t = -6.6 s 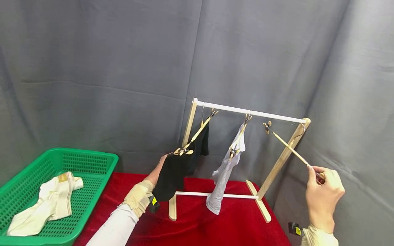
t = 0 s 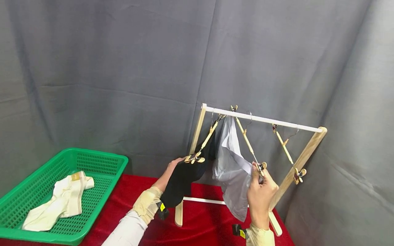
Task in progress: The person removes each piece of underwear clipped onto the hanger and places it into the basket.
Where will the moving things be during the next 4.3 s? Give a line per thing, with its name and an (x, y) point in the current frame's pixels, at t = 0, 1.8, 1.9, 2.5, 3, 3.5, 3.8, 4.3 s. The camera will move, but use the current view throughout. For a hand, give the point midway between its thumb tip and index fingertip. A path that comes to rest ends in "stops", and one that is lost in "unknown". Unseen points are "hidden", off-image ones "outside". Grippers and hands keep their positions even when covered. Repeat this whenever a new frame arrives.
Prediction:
light gray underwear: (233, 167) (231, 224) (230, 224) (232, 229) (217, 231) (212, 228) (205, 228) (198, 224)
wooden clip hanger: (246, 138) (233, 195) (234, 198) (226, 215) (211, 224) (201, 216) (198, 214) (189, 208)
black underwear: hidden (186, 174) (186, 174) (187, 176) (187, 176) (185, 165) stops
right hand: (251, 163) (257, 195) (256, 196) (249, 198) (245, 197) (238, 193) (234, 189) (227, 186)

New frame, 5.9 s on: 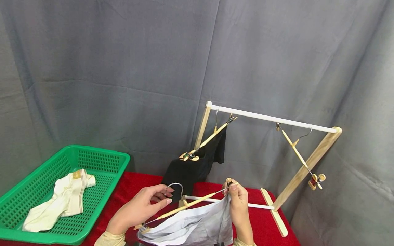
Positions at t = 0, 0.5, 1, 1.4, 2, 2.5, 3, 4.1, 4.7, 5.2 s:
light gray underwear: (194, 224) (195, 224) (196, 223) (198, 221) (198, 221) (197, 219) (197, 221) (205, 225) stops
wooden clip hanger: (187, 206) (188, 204) (191, 202) (194, 200) (197, 195) (198, 189) (198, 188) (191, 188) stops
left hand: (176, 193) (173, 202) (169, 209) (165, 209) (160, 201) (162, 186) (161, 182) (163, 183) (158, 182) (153, 184)
right hand: (227, 184) (228, 184) (230, 183) (233, 183) (238, 183) (238, 182) (238, 181) (231, 182) (230, 181) (227, 178)

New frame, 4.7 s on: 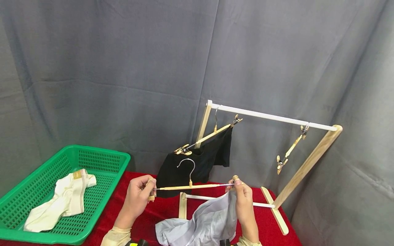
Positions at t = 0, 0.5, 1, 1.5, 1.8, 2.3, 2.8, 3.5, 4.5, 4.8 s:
light gray underwear: (205, 223) (205, 223) (206, 223) (206, 223) (205, 223) (205, 223) (206, 224) (200, 231) stops
wooden clip hanger: (191, 187) (189, 186) (192, 188) (190, 190) (190, 189) (191, 189) (192, 189) (192, 189) (192, 191) (197, 194)
left hand: (158, 181) (153, 183) (163, 186) (165, 189) (166, 188) (167, 188) (167, 188) (166, 188) (166, 187) (170, 188)
right hand: (231, 180) (228, 177) (230, 174) (228, 176) (228, 177) (230, 180) (232, 181) (234, 180) (231, 183) (229, 192)

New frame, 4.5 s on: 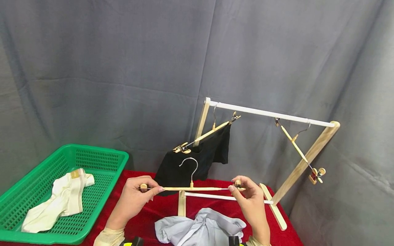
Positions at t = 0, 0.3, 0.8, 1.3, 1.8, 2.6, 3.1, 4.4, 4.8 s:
light gray underwear: (199, 229) (199, 229) (199, 229) (199, 229) (206, 228) (210, 225) (206, 225) (171, 224) (165, 224)
wooden clip hanger: (191, 189) (196, 192) (200, 194) (208, 190) (204, 193) (199, 194) (201, 191) stops
left hand: (165, 185) (170, 186) (170, 180) (168, 190) (199, 221) (182, 223) (185, 209) (166, 197) (159, 200)
right hand: (230, 181) (228, 189) (234, 194) (241, 193) (238, 194) (232, 193) stops

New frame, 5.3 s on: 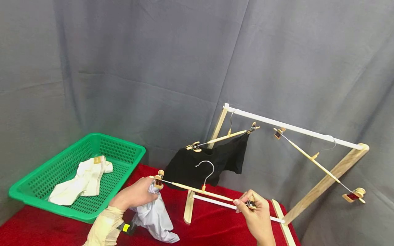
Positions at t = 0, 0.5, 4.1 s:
light gray underwear: (154, 215) (136, 198) (104, 185)
left hand: (162, 188) (150, 171) (119, 163)

